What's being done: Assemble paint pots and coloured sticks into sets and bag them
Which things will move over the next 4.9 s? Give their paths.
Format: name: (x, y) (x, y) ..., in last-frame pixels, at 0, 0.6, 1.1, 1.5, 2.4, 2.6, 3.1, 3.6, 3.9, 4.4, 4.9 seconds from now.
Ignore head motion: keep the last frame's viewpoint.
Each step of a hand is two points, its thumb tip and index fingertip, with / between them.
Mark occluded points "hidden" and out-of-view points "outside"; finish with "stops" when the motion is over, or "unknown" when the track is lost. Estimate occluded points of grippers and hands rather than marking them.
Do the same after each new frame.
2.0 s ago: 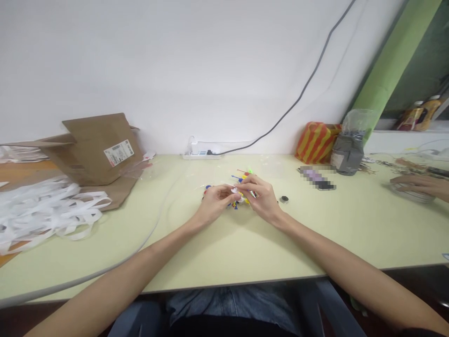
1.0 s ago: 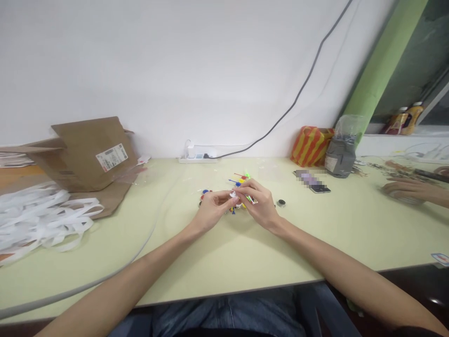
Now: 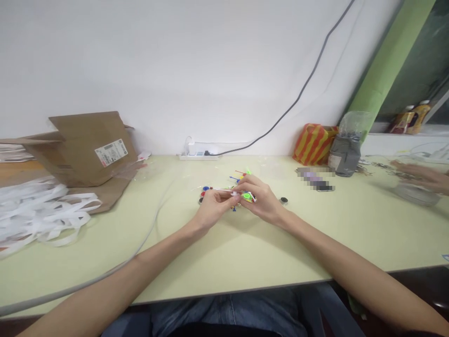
white paint pot: (234, 194) (238, 183) (247, 177) (254, 172) stops
white stick: (226, 191) (235, 179) (245, 173) (252, 169) stops
black paint pot: (284, 199) (284, 199) (284, 199) (284, 199) hidden hidden hidden hidden hidden hidden (237, 193)
black stick: (271, 195) (271, 195) (271, 195) (271, 195) (271, 195) (271, 195) (271, 195) (265, 190) (263, 188) (262, 187) (236, 189)
left hand: (243, 197)/(245, 200) (239, 193)/(240, 185) (231, 188)/(233, 178) (231, 191)/(235, 179) (245, 205)/(244, 187) (246, 203)/(244, 195) (241, 204)/(237, 204) (238, 203)/(234, 203) (237, 203)/(236, 202) (238, 203)/(235, 202) (240, 202)/(232, 202)
right hand: (237, 197)/(232, 194) (242, 182)/(243, 182) (256, 169)/(256, 170) (266, 162)/(265, 166) (257, 189)/(256, 190) (245, 196)/(245, 193) (271, 188)/(278, 190) (272, 191)/(271, 193) (271, 190)/(269, 190) (268, 188)/(268, 188) (242, 194)/(246, 191)

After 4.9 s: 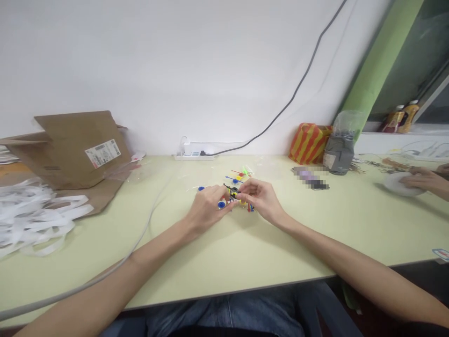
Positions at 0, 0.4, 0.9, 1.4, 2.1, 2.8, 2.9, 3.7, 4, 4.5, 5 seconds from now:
black paint pot: (233, 193) (238, 193) (237, 193) (240, 202) (236, 193) (251, 170) stops
black stick: (231, 189) (238, 188) (240, 190) (244, 197) (235, 190) (251, 167) stops
left hand: (236, 202)/(228, 202) (236, 201)/(233, 197) (235, 201)/(235, 198) (237, 208)/(241, 205) (239, 204)/(234, 201) (221, 193)/(232, 182) (221, 193)/(232, 183) (180, 185)/(184, 187) (178, 188)/(183, 191) (181, 190)/(184, 193) (181, 185)/(185, 189)
right hand: (238, 194)/(242, 191) (244, 186)/(245, 193) (243, 192)/(241, 195) (243, 200)/(241, 206) (239, 199)/(240, 197) (252, 169)/(253, 169) (252, 169)/(253, 170) (271, 184)/(271, 187) (278, 185)/(280, 185) (274, 191)/(276, 186) (273, 187)/(278, 185)

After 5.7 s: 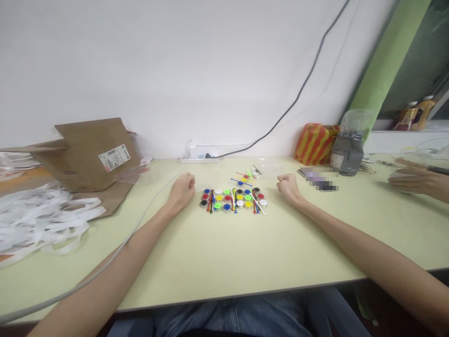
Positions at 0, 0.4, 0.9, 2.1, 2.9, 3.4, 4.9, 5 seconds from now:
black paint pot: (256, 190) (256, 190) (256, 190) (269, 180) hidden hidden (228, 192) (227, 191)
black stick: hidden hidden hidden hidden (257, 194) (254, 190) (237, 186) (234, 185)
left hand: (190, 187)/(193, 187) (194, 188)/(202, 179) (205, 185)/(206, 173) (218, 186)/(225, 175) (233, 198)/(229, 196) (231, 197)/(229, 196) (237, 195)/(234, 191) (238, 193)/(233, 190)
right hand: (279, 187)/(289, 183) (275, 178)/(279, 190) (285, 173)/(273, 178) (268, 179)/(268, 182) (257, 188)/(257, 193) (252, 189)/(256, 193) (250, 182)/(254, 180) (249, 182)/(254, 182)

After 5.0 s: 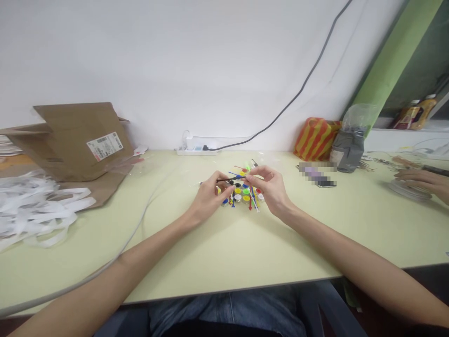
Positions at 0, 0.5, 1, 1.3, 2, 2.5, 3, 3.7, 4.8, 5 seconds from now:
black paint pot: (224, 184) (229, 182) (228, 185) (225, 182) (257, 167) (266, 177) hidden hidden hidden hidden
black stick: (232, 179) (228, 179) (224, 182) (222, 179) (254, 165) (264, 177) hidden hidden hidden hidden
red paint pot: (259, 191) (259, 191) (259, 191) (259, 191) (259, 191) (259, 191) (261, 187) (261, 188) (232, 187) (233, 188)
left hand: (235, 187)/(230, 184) (233, 185)/(229, 180) (231, 180)/(225, 174) (230, 179)/(221, 169) (233, 186)/(229, 177) (232, 187)/(231, 180) (233, 187)/(232, 181) (232, 189)/(233, 182) (240, 191)/(238, 190) (240, 193)/(239, 192)
right hand: (247, 176)/(252, 176) (248, 181)/(245, 185) (240, 189)/(233, 190) (240, 188)/(235, 183) (264, 170)/(258, 168) (266, 175)/(264, 174) (262, 187)/(261, 189) (265, 189)/(261, 190) (254, 183)/(252, 179) (253, 183)/(251, 180)

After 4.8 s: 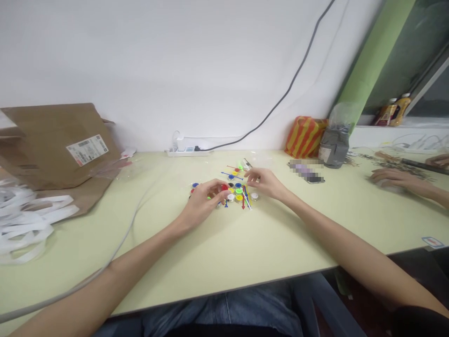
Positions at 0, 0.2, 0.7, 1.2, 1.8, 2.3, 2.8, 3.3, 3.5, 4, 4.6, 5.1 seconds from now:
red stick: (243, 197) (243, 197) (244, 197) (245, 197) (249, 181) (242, 169) (230, 185) (227, 181) (227, 182) (225, 183) (238, 207) (235, 186)
left hand: (232, 191)/(231, 191) (233, 193)/(232, 192) (233, 194)/(232, 194) (233, 194)/(232, 194) (233, 193)/(232, 191) (235, 197)/(231, 191) (232, 189)/(234, 187) (233, 191)/(237, 184) (229, 185)/(236, 186) (224, 181)/(232, 191) (223, 180)/(225, 185) (229, 185)/(229, 184)
right hand: (247, 183)/(245, 179) (246, 183)/(245, 180) (241, 185)/(241, 183) (241, 187)/(241, 184) (251, 166)/(251, 167) (260, 164)/(252, 165) (244, 189)/(233, 189) (235, 197)/(231, 196) (236, 198)/(231, 196) (232, 202)/(229, 204) (237, 202)/(235, 203) (236, 190)/(237, 189)

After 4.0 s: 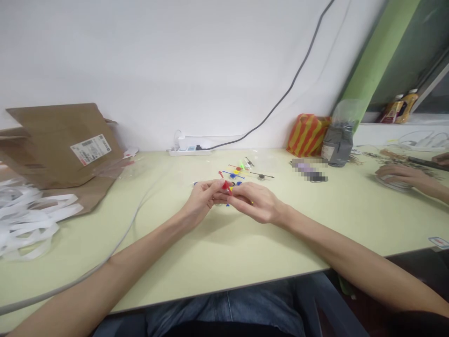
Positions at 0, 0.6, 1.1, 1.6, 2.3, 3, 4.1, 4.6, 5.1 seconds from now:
red paint pot: (226, 186) hidden hidden (228, 190) (230, 193) (232, 194) hidden (260, 175) (257, 179)
red stick: (226, 182) (239, 206) (238, 185) (232, 195) (233, 195) (234, 196) (254, 165) (257, 175) (254, 179)
left hand: (225, 180)/(233, 190) (224, 179)/(226, 184) (230, 183)/(231, 183) (235, 196)/(238, 189) (237, 201)/(241, 193) (239, 198)/(241, 199) (229, 186)/(229, 174) (225, 181)/(228, 175) (224, 180)/(225, 174)
right hand: (233, 201)/(230, 203) (238, 201)/(237, 201) (237, 189)/(238, 188) (231, 193)/(235, 193) (233, 194)/(237, 193) (239, 179)/(243, 185) (260, 164)/(258, 168) (263, 171)/(262, 177) (262, 178)/(260, 181)

